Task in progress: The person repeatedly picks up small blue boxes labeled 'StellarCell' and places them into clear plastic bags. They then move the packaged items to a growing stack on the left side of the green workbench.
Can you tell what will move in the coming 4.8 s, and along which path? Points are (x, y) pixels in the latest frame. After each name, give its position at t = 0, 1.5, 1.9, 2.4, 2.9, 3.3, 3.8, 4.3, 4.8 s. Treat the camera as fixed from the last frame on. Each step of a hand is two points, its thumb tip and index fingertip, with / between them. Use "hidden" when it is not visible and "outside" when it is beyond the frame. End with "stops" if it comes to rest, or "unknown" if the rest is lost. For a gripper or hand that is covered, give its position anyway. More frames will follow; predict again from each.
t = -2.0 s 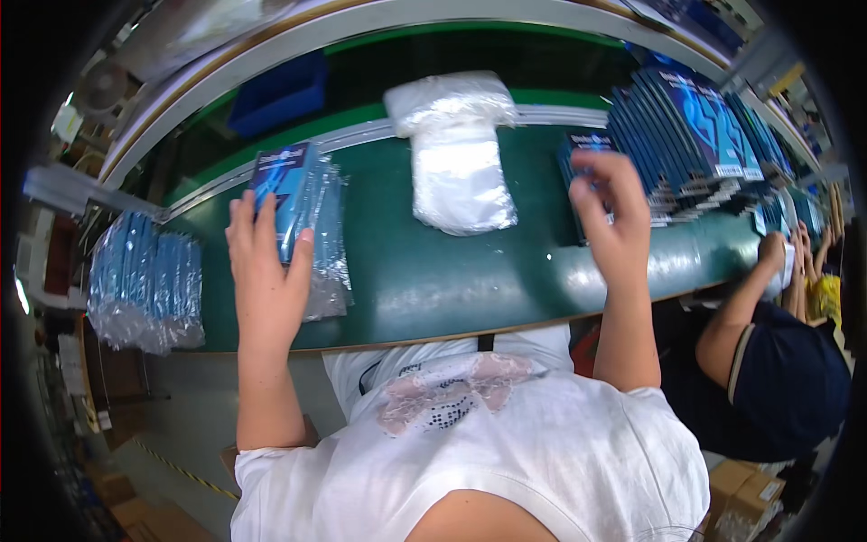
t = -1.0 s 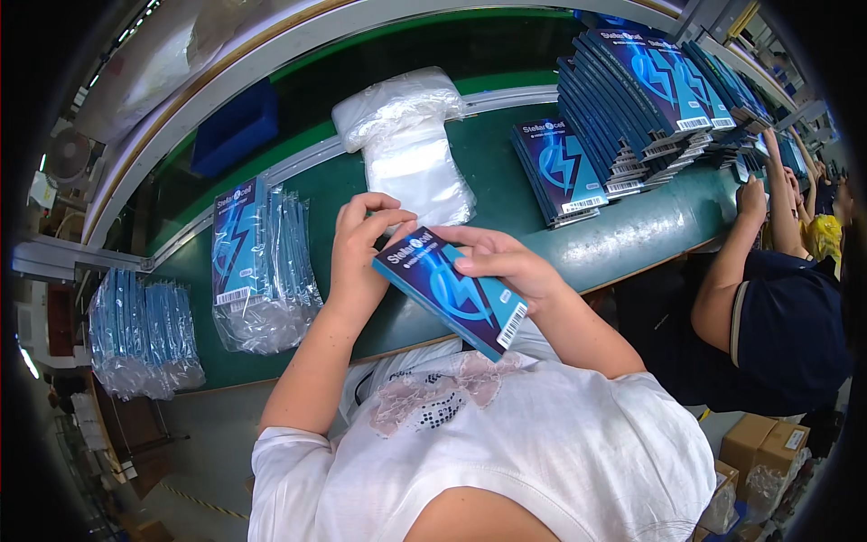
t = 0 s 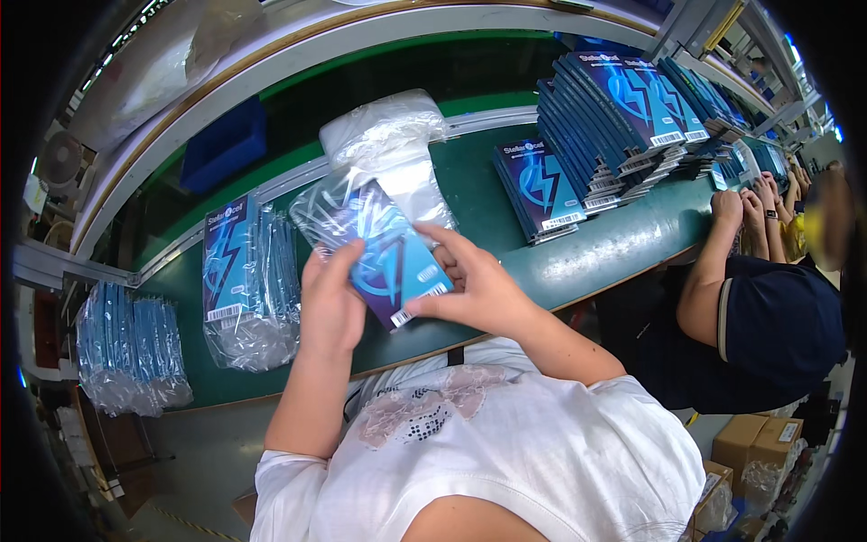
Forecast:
blue StellarCell box: (387, 257) (220, 261) (220, 261) (220, 261) (220, 261) (220, 261) (220, 261) (220, 261) hidden
blue StellarCell box: (540, 186) (509, 185) (516, 173) (493, 247) (423, 271) (435, 259) (386, 234) (440, 267) (217, 248)
clear plastic bag: (359, 230) (223, 275) (223, 275) (223, 275) (223, 275) (223, 275) (223, 275) (223, 275) hidden
clear plastic bag: hidden (403, 205) (402, 202) (400, 201) (396, 189) (397, 192) (373, 222) (436, 271) (220, 262)
left hand: (357, 242)/(360, 217) (382, 274)/(388, 244) (387, 240)/(396, 229) (377, 249)/(392, 233) (369, 236)/(376, 221) (382, 245)/(387, 236) (362, 233)/(376, 212) (361, 286)/(416, 261) (243, 289)/(226, 235)
right hand: (414, 310)/(415, 232) (496, 212)/(510, 163) (499, 202)/(536, 150) (492, 211)/(458, 230) (428, 248)/(404, 228) (437, 235)/(439, 223) (427, 301)/(431, 203) (392, 366)/(370, 358) (456, 283)/(432, 249)

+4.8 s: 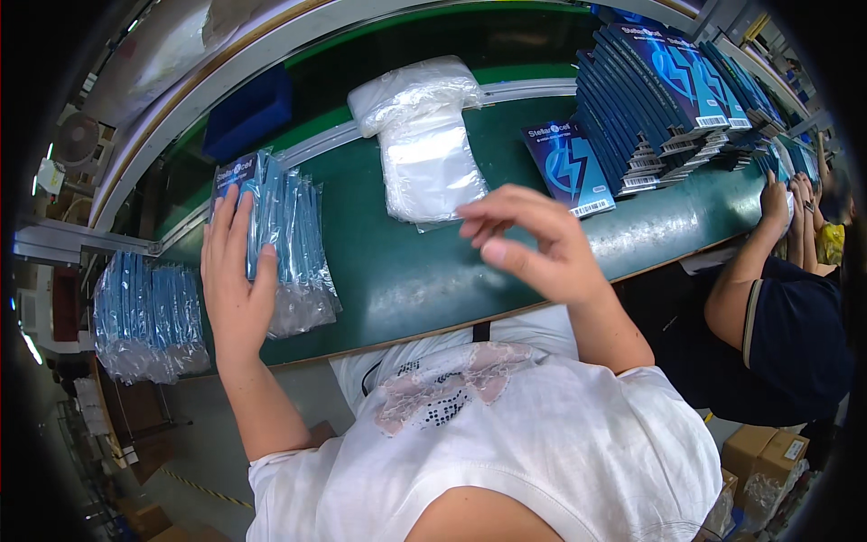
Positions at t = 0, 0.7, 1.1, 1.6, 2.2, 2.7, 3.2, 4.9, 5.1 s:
blue StellarCell box: (570, 168) (553, 174) (466, 270) (476, 243) (464, 231) (418, 209) (469, 219) (215, 223) (215, 223)
clear plastic bag: (429, 169) (433, 167) (438, 159) (433, 158) (433, 161) (403, 194) (462, 231) (217, 238) (217, 238)
stack of bagged blue boxes: (284, 251) (284, 251) (284, 251) (284, 251) (284, 251) (284, 251) (284, 251) (266, 243) (263, 244)
left hand: (265, 251)/(249, 196) (417, 216)/(431, 197) (419, 205)/(429, 187) (410, 209)/(418, 198) (414, 227)/(429, 201) (376, 189)/(395, 180) (408, 228)/(453, 218) unknown
right hand: (489, 252)/(465, 215) (533, 172)/(568, 134) (469, 228)/(440, 211) (481, 212)/(475, 194) (471, 207)/(473, 203) (449, 258)/(450, 199) (429, 323)/(409, 321) (250, 147)/(275, 183) (267, 160)/(284, 192)

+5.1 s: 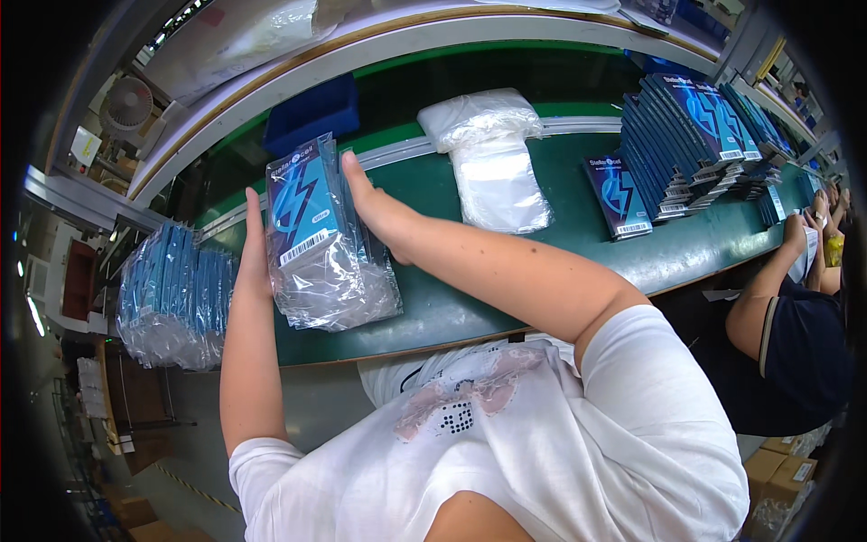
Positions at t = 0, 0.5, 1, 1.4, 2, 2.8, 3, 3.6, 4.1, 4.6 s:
blue StellarCell box: (618, 195) (618, 195) (618, 195) (618, 195) (618, 195) (618, 195) (618, 195) (590, 207) (588, 225) (545, 258)
right hand: (348, 158)/(348, 195) (338, 190)/(365, 220) (329, 107)/(347, 149) (291, 133)/(301, 176) (399, 102)/(382, 127) (337, 163)/(371, 161) (504, 156)/(529, 119) (572, 230)/(597, 181) (588, 199)/(555, 195) (543, 231)/(521, 217)

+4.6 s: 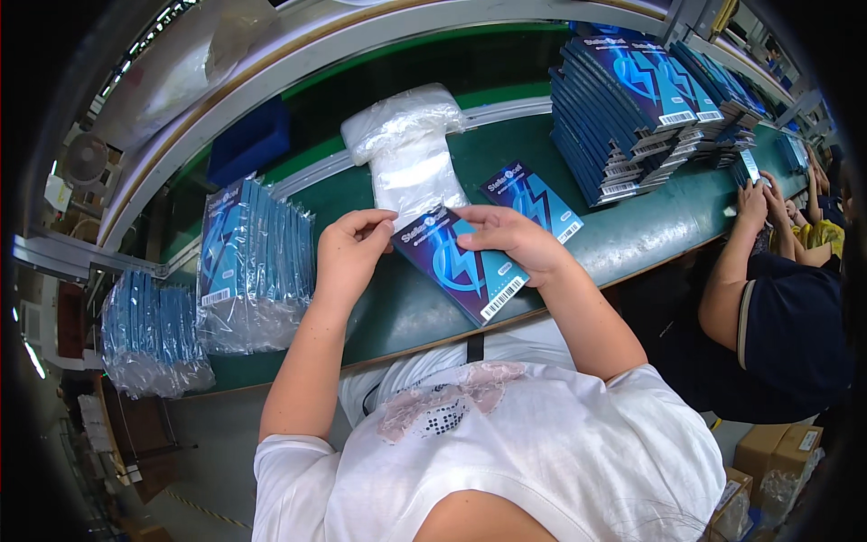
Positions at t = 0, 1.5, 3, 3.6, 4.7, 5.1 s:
blue StellarCell box: (459, 264) (319, 234) hidden hidden hidden hidden
blue StellarCell box: (534, 205) (534, 205) (459, 276) (448, 269) (412, 228) (455, 253)
clear plastic bag: (417, 183) (319, 256) hidden hidden hidden hidden
clear plastic bag: hidden hidden (420, 179) (419, 177) (391, 212) (452, 267)
left hand: (392, 230)/(394, 211) (359, 312)/(370, 283) (400, 224)/(409, 207) (405, 227)/(412, 217) (395, 217)/(405, 202) (404, 244)/(447, 245)
right hand: (460, 234)/(443, 219) (395, 352)/(351, 303) (473, 253)/(446, 226) (461, 248)/(430, 224) (447, 292)/(452, 208) (456, 273)/(435, 259)

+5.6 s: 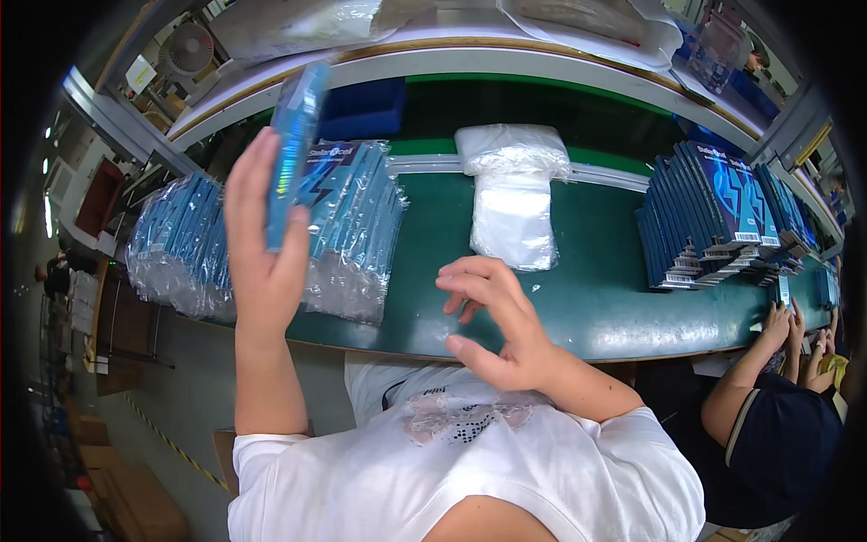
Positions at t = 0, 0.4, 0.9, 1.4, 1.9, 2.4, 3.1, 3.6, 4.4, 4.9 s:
blue StellarCell box: (294, 152) (315, 191) (332, 181) (331, 187) (335, 183) (239, 213) (213, 226) (195, 237) stops
clear plastic bag: (293, 163) (312, 206) (329, 198) (329, 203) (334, 204) (240, 231) (209, 245) (189, 255) stops
stack of bagged blue boxes: (344, 230) (344, 230) (333, 227) (336, 230) (350, 228) (278, 240) (247, 247) (240, 250) (237, 261) (237, 261)
left hand: (305, 215)/(283, 151) (285, 183)/(273, 154) (291, 138)/(340, 154) (270, 179)/(330, 192) (291, 184)/(356, 182) (210, 245)/(255, 232) (178, 307)/(219, 304) (178, 293)/(231, 280) (174, 308)/(172, 304) (234, 313)/(184, 300)
right hand: (454, 342)/(444, 278) (403, 221)/(412, 215) (384, 129)/(394, 142) (394, 168)/(388, 186) (370, 166)/(350, 191) (285, 186)/(287, 207) (264, 200)/(282, 216) (262, 146)/(282, 176) (231, 167)/(261, 141) (276, 188)/(259, 194)

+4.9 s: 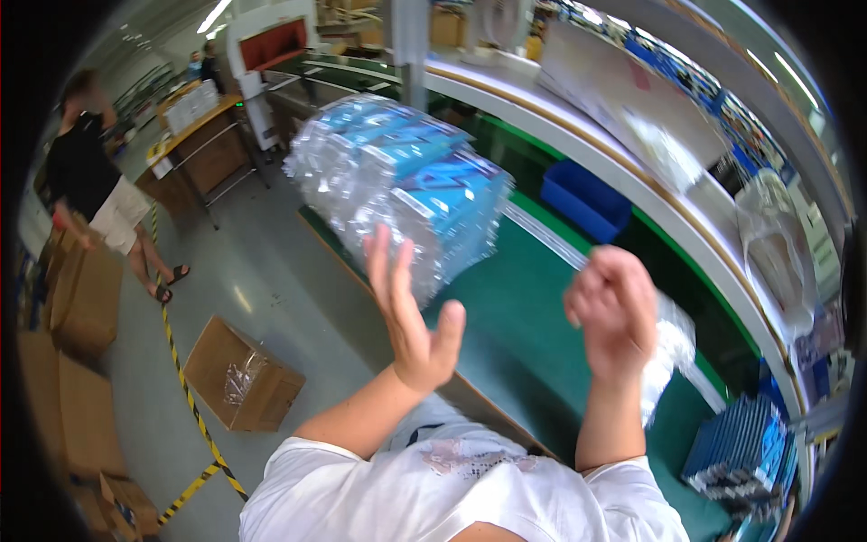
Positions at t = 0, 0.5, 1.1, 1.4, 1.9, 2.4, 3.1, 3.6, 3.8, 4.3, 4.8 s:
blue StellarCell box: hidden hidden (749, 428) (749, 428) (749, 428) (749, 428) (749, 428) (752, 415) (759, 419) (716, 441) (636, 416)
left hand: (467, 305)/(414, 241) (586, 394)/(597, 356) (620, 446)/(639, 414) (622, 436)/(644, 412) (596, 395)/(610, 380) unknown
right hand: (631, 277)/(597, 255) outside (731, 485)/(725, 470) (732, 479)/(730, 465) (731, 480)/(730, 467) (728, 482)/(727, 471) (747, 490)/(743, 482) (739, 429)/(763, 424) (746, 432)/(767, 420) (728, 445)/(711, 416) (649, 415)/(644, 390)

